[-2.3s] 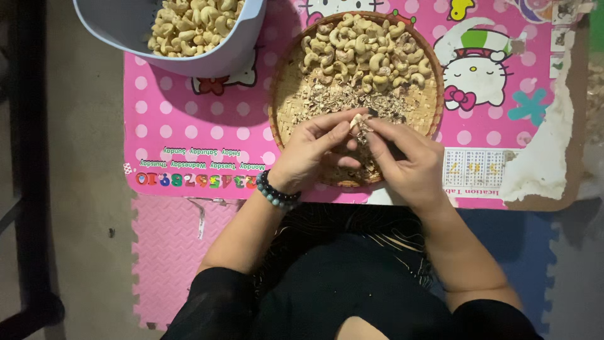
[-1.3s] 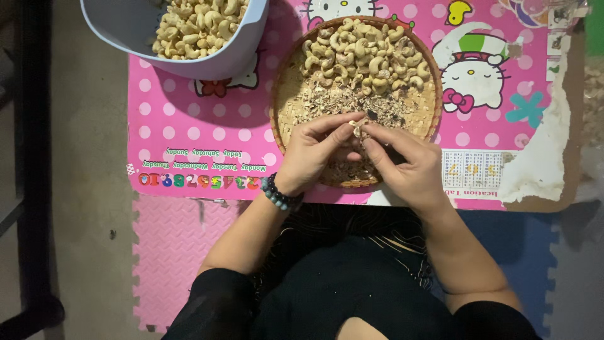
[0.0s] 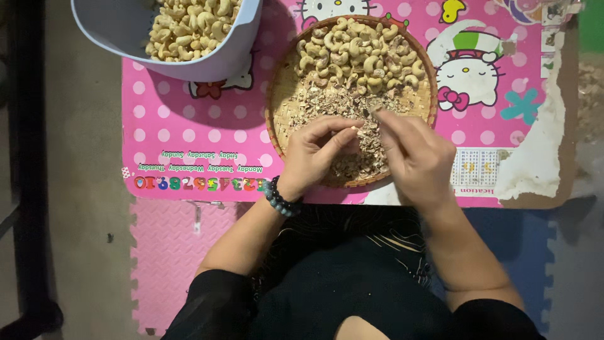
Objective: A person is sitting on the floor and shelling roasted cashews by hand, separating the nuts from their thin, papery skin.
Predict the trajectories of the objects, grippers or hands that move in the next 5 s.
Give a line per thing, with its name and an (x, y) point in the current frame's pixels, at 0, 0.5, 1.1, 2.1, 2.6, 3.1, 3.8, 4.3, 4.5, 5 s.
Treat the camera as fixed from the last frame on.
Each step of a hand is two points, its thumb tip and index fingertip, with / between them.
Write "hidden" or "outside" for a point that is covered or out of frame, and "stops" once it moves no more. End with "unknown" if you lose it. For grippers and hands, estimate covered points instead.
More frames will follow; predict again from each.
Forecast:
cashew nut: hidden hidden hidden hidden (342, 55) (345, 59) (343, 69) (342, 75) (337, 67) (344, 61)
small peeling knife: (377, 119) (405, 117) (376, 107) hidden hidden hidden hidden hidden hidden hidden
left hand: (358, 134)/(361, 122) outside (322, 83)/(308, 78) (341, 54)/(366, 42) (343, 61)/(343, 43) (348, 66)/(347, 41) (346, 76)/(348, 55) (345, 79)/(352, 61) (341, 73)/(348, 53) (345, 69)/(347, 37)
right hand: (383, 124)/(375, 107) (406, 124)/(405, 110) (371, 107)/(361, 95) (386, 43)/(381, 19) (366, 60)/(359, 47) (366, 70)/(356, 62) (362, 76)/(352, 69) (360, 82)/(352, 75) (370, 68)/(360, 60) (370, 82)/(359, 64)

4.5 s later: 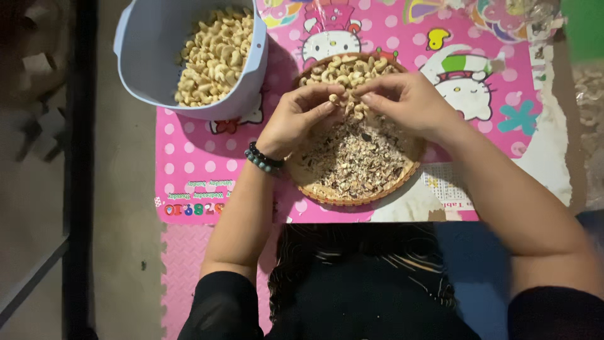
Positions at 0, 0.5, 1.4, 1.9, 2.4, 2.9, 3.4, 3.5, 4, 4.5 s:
cashew nut: (334, 98) (339, 93) (366, 116) (369, 127) (359, 138) (354, 139) (355, 141) (356, 142) (352, 141) (350, 142)
small peeling knife: hidden hidden (378, 122) (378, 129) (375, 136) (360, 143) (362, 144) (361, 146) (368, 141) (363, 146)
left hand: (338, 104)/(343, 86) (339, 100)/(340, 73) (362, 128)/(366, 100) (368, 135)/(373, 104) (359, 150)/(362, 125) (351, 150)/(351, 127) (353, 150)/(354, 126) (353, 151)/(355, 126) (353, 153)/(356, 128) (355, 155)/(348, 128)
right hand: (363, 96)/(354, 91) (362, 110)/(351, 95) (382, 126)/(374, 112) (381, 134)/(375, 123) (380, 140)/(373, 127) (363, 148)/(358, 137) (366, 151)/(360, 141) (369, 152)/(361, 142) (376, 143)/(367, 133) (366, 151)/(364, 139)

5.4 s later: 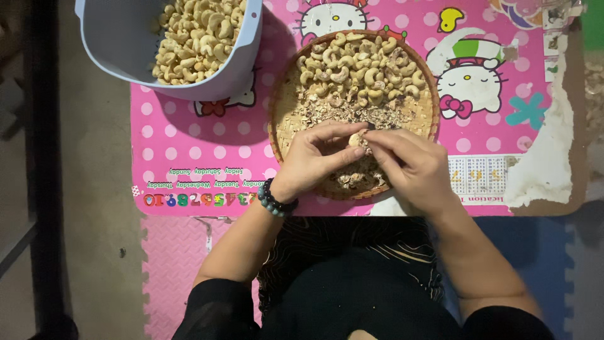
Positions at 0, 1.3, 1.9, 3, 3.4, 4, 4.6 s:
small peeling knife: (367, 140) (364, 141) (374, 134) (385, 132) (369, 137) (368, 141) (363, 145)
left hand: (365, 154)/(362, 123) (355, 141)/(355, 119) (359, 143)/(360, 126) (361, 145)/(357, 121) (364, 149)/(354, 123) (368, 155)/(360, 132) (364, 151)/(358, 133)
right hand: (372, 146)/(365, 136) (374, 145)/(362, 134) (380, 136)/(372, 127) (388, 144)/(383, 124) (370, 142)/(367, 129) (375, 147)/(367, 134) (371, 149)/(361, 135)

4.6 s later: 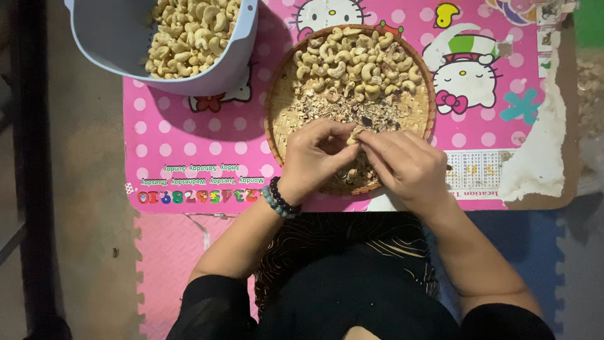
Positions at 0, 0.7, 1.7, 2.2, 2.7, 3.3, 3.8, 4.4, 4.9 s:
cashew nut: hidden hidden hidden hidden (365, 120) (355, 123) (356, 129) (357, 129) (355, 122)
small peeling knife: (361, 140) (362, 140) (400, 127) (397, 124) (379, 127) (367, 131) (367, 135) (367, 138) (370, 127)
left hand: (361, 147)/(355, 128) (361, 149)/(354, 128) (298, 66)/(305, 62) (340, 73)/(345, 56) (366, 130)/(370, 97) (353, 129)/(355, 108) (356, 136)/(362, 120) (355, 138)/(363, 122) (357, 129)/(361, 113)
right hand: (368, 144)/(358, 130) (370, 146)/(361, 134) (404, 133)/(399, 123) (401, 131)/(397, 120) (379, 135)/(378, 116) (373, 136)/(366, 125) (370, 141)/(363, 132) (370, 140)/(362, 134) (377, 129)/(368, 119)

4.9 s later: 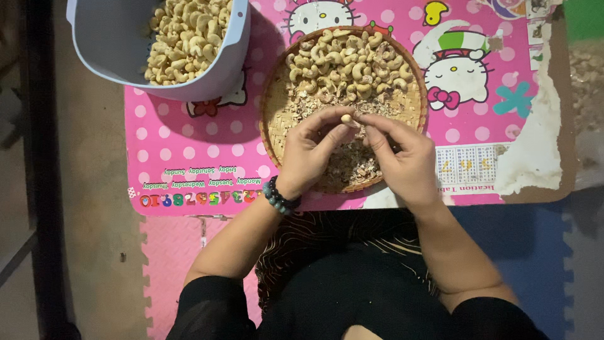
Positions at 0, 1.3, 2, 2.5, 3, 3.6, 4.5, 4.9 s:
left hand: (350, 127)/(353, 112) (345, 127)/(349, 108) (340, 123)/(344, 105) (348, 130)/(349, 112) (341, 122)/(345, 100) (345, 130)/(340, 103) (345, 135)/(344, 110) (346, 132)/(347, 106)
right hand: (369, 127)/(359, 117) (361, 133)/(353, 124) (361, 132)/(352, 120) (359, 134)/(351, 127) (366, 128)/(355, 114) (358, 132)/(349, 120) (361, 133)/(355, 126) (363, 134)/(357, 120)

